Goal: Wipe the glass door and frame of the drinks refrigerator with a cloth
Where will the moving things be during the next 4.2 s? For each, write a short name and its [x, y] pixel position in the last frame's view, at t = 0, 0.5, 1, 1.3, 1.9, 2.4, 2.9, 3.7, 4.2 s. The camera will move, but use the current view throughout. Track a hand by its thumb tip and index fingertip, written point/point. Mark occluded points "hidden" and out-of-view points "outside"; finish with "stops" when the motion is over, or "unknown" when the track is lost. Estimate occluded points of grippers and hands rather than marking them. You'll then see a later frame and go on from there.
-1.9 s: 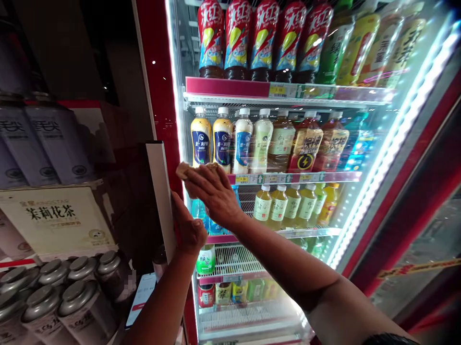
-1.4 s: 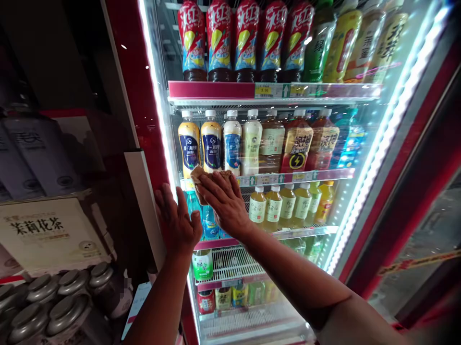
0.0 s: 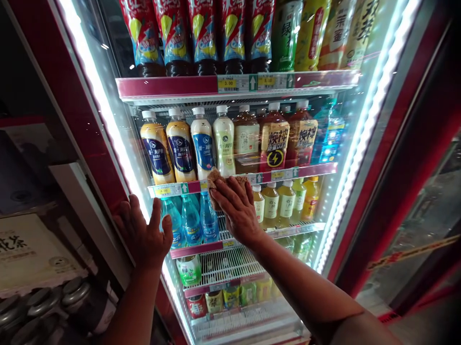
beige cleaning cloth: [219, 183] [229, 187] [240, 190] [252, 180] [264, 187] [273, 189] [286, 187] [296, 182] [306, 183]
left hand: [170, 217]/[157, 199] [169, 218]/[159, 201] [200, 217]/[194, 199] unknown
right hand: [223, 205]/[213, 191] [234, 206]/[227, 191] [243, 207]/[239, 194] [251, 201]/[249, 187] [265, 203]/[261, 189] [276, 204]/[272, 191] [286, 200]/[289, 187] [295, 198]/[297, 185] [301, 197]/[304, 183]

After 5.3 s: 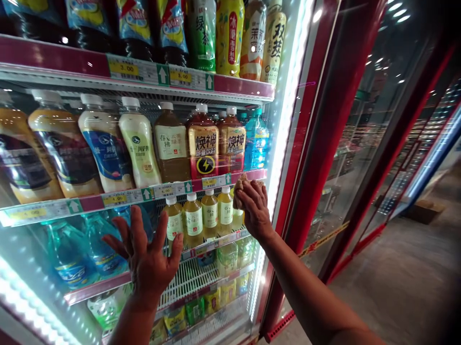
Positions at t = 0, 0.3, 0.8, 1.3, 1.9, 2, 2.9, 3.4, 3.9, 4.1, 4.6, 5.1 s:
beige cleaning cloth: [243, 188] [249, 187] [257, 188] [265, 187] [291, 173] [288, 174] [292, 166] [290, 165] [286, 166] [285, 163] [275, 167] [267, 167]
left hand: [178, 234]/[165, 214] [188, 228]/[175, 208] [192, 228]/[175, 208] [200, 225]/[190, 206] [204, 226]/[190, 209] [205, 226]/[190, 209] [221, 211]/[214, 192] [222, 210]/[217, 191] [220, 212]/[217, 191] [220, 212]/[216, 192] [204, 208]/[202, 185] [199, 208]/[193, 185]
right hand: [245, 201]/[238, 189] [248, 201]/[245, 189] [257, 201]/[255, 190] [265, 199]/[263, 188] [282, 189]/[287, 177] [282, 190]/[289, 177] [285, 182]/[292, 167] [286, 179]/[294, 163] [281, 180]/[287, 164] [280, 176]/[286, 161] [270, 180]/[274, 166] [261, 181]/[264, 166]

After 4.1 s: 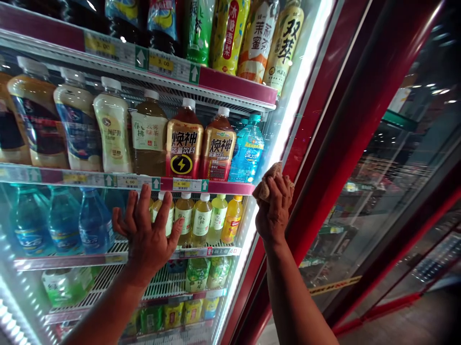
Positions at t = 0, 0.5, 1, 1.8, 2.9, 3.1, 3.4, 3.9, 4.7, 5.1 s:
beige cleaning cloth: [269, 181] [255, 183] [243, 181] [215, 186] [177, 179] [167, 182] [164, 182] [137, 186] [112, 171] [107, 168]
left hand: [181, 219]/[170, 195] [159, 210]/[150, 184] [155, 209]/[142, 180] [149, 215]/[137, 186] [79, 206]/[49, 175] [82, 209]/[51, 178] [83, 210]/[51, 180] [84, 218]/[44, 186] [72, 224]/[42, 193] [45, 219]/[32, 194]
right hand: [262, 196]/[268, 179] [247, 198]/[251, 181] [235, 196]/[238, 179] [212, 201]/[208, 181] [173, 198]/[163, 178] [167, 201]/[154, 182] [162, 199]/[151, 181] [139, 201]/[125, 181] [117, 194]/[90, 172] [113, 195]/[81, 172]

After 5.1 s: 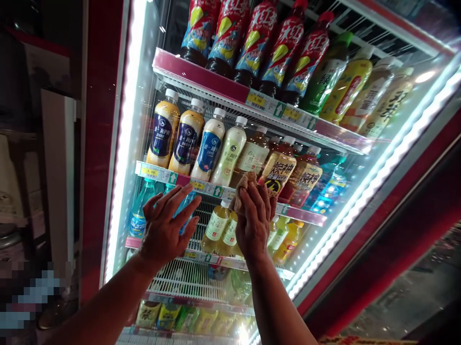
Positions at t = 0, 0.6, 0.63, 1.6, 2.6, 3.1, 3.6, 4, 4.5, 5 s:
beige cleaning cloth: [251, 189] [232, 197] [232, 197] [218, 190] [198, 179] [190, 174] [182, 168] [170, 166] [160, 164] [146, 163]
left hand: [195, 217]/[201, 199] [182, 210]/[188, 189] [181, 210]/[187, 189] [173, 215]/[180, 195] [141, 201]/[145, 181] [139, 203]/[144, 183] [138, 205]/[141, 184] [134, 205]/[141, 186] [131, 208]/[113, 177] [118, 218]/[95, 177]
right hand: [242, 209]/[241, 190] [228, 214]/[222, 196] [227, 216]/[219, 198] [212, 209]/[207, 188] [195, 200]/[188, 177] [189, 196]/[179, 173] [181, 193]/[168, 169] [169, 191]/[153, 165] [156, 189]/[142, 163] [139, 187]/[125, 162]

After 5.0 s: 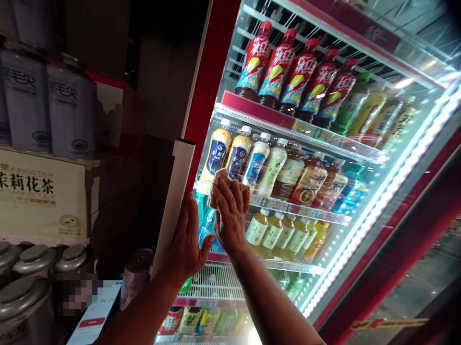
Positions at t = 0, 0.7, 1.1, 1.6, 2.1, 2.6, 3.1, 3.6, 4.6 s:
beige cleaning cloth: [225, 186] [201, 185] [200, 179] [209, 163] [224, 167] [238, 173] [238, 175] [230, 178] [249, 193]
left hand: [213, 234]/[196, 203] [205, 244]/[187, 208] [204, 242]/[185, 207] [215, 216]/[190, 176] [212, 201]/[195, 167] [217, 197]/[201, 170] [207, 191]/[207, 154] [189, 186]/[165, 146] [187, 189]/[176, 148]
right hand: [217, 206]/[211, 187] [193, 203]/[187, 187] [186, 200]/[180, 183] [200, 188]/[196, 167] [220, 190]/[212, 171] [233, 195]/[227, 177] [234, 199]/[229, 180] [228, 202]/[221, 184] [246, 212]/[243, 195]

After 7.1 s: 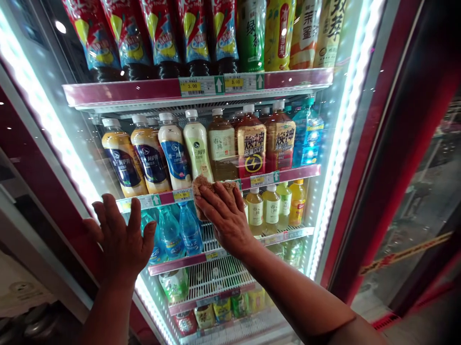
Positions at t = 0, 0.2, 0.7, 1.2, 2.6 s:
beige cleaning cloth: [207, 191] [221, 178] [236, 176] [243, 178] [272, 173]
left hand: [154, 222]/[136, 201] [155, 223]/[137, 203] [179, 224]/[157, 202] [206, 219]/[197, 197] [204, 216]/[197, 197]
right hand: [210, 210]/[195, 196] [220, 202]/[206, 185] [234, 199]/[228, 181] [243, 202]/[233, 183] [268, 196]/[267, 176]

